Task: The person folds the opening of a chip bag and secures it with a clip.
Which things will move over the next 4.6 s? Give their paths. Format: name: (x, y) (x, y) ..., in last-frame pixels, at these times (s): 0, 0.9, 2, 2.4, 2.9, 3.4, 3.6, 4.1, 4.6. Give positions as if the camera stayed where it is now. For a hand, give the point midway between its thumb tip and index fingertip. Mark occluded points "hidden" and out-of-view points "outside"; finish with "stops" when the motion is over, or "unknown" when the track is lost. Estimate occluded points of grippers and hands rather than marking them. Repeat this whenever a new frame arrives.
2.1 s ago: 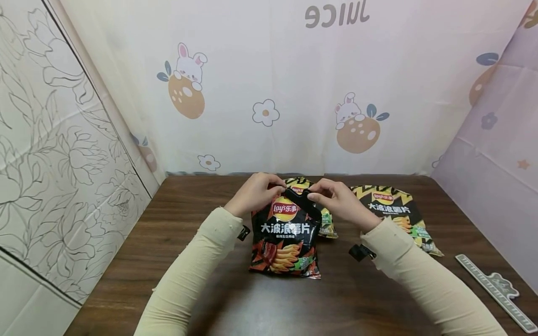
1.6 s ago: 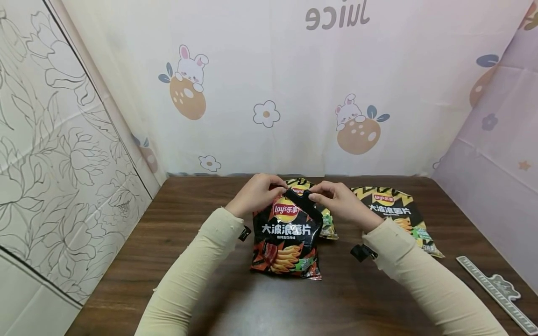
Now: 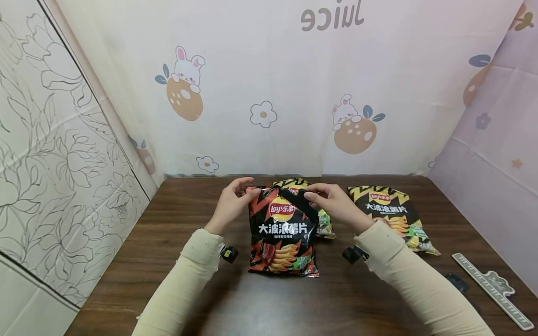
red and black chip bag with black clip: (282, 232) (282, 230) (281, 229) (279, 229) (276, 228) (270, 227) (267, 226) (255, 222) (242, 218)
left hand: (265, 185) (273, 209) (274, 219) (273, 220) (269, 220) (263, 219) (259, 218) (246, 215) (233, 211)
right hand: (312, 193) (313, 192) (317, 188) (315, 201) (302, 220) (294, 222) (291, 222) (279, 220) (267, 214)

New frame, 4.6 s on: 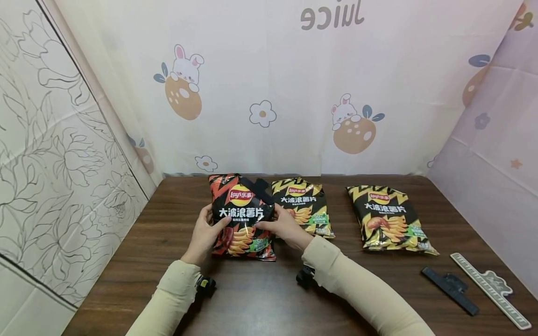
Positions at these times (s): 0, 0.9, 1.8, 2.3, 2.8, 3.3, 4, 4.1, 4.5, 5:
red and black chip bag with black clip: (241, 217) (233, 210) stops
left hand: (232, 211) (222, 212) (221, 208) (218, 207) (217, 207) (217, 207) (215, 206) (215, 205) (215, 204) (219, 199)
right hand: (266, 214) (257, 206) (258, 204) (254, 204) (255, 204) (253, 209) (251, 213) (252, 212) (257, 208) (262, 204)

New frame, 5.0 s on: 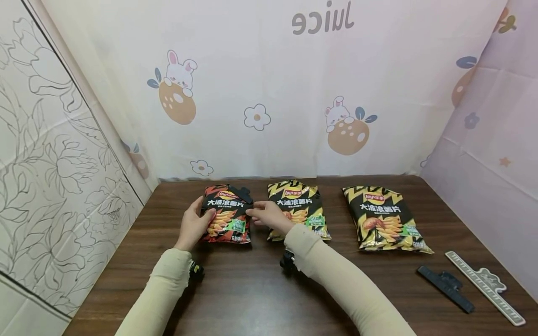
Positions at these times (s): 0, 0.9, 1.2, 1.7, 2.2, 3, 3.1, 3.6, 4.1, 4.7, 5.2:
left hand: (215, 203) (261, 207) (272, 210) (281, 208) stops
right hand: (258, 207) (312, 190) (326, 189) (335, 193) (331, 198) stops

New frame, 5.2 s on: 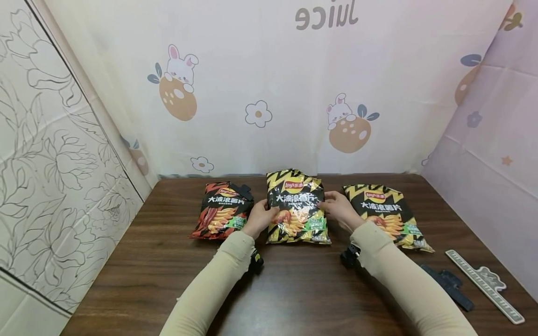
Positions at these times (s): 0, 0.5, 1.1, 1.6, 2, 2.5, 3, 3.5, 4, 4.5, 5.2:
yellow and black chip bag: (297, 206) (296, 206) (296, 207) (295, 210) (293, 212) (292, 215) (291, 218) (290, 222) (289, 225) stops
left hand: (282, 203) (281, 203) (279, 206) (278, 208) (279, 209) (279, 212) (277, 217) (275, 221) (272, 224) stops
right hand: (329, 199) (329, 199) (329, 201) (327, 205) (327, 208) (327, 212) (327, 216) (327, 220) (326, 222) (326, 213) (324, 205)

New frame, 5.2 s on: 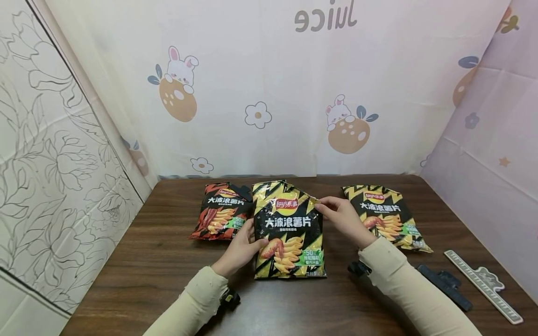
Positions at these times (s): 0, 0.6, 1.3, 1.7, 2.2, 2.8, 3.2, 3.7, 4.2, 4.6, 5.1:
left hand: (273, 228) (271, 229) (264, 223) (259, 211) (260, 192) (286, 183) (294, 180) (298, 183) (300, 187) (300, 191) (301, 191)

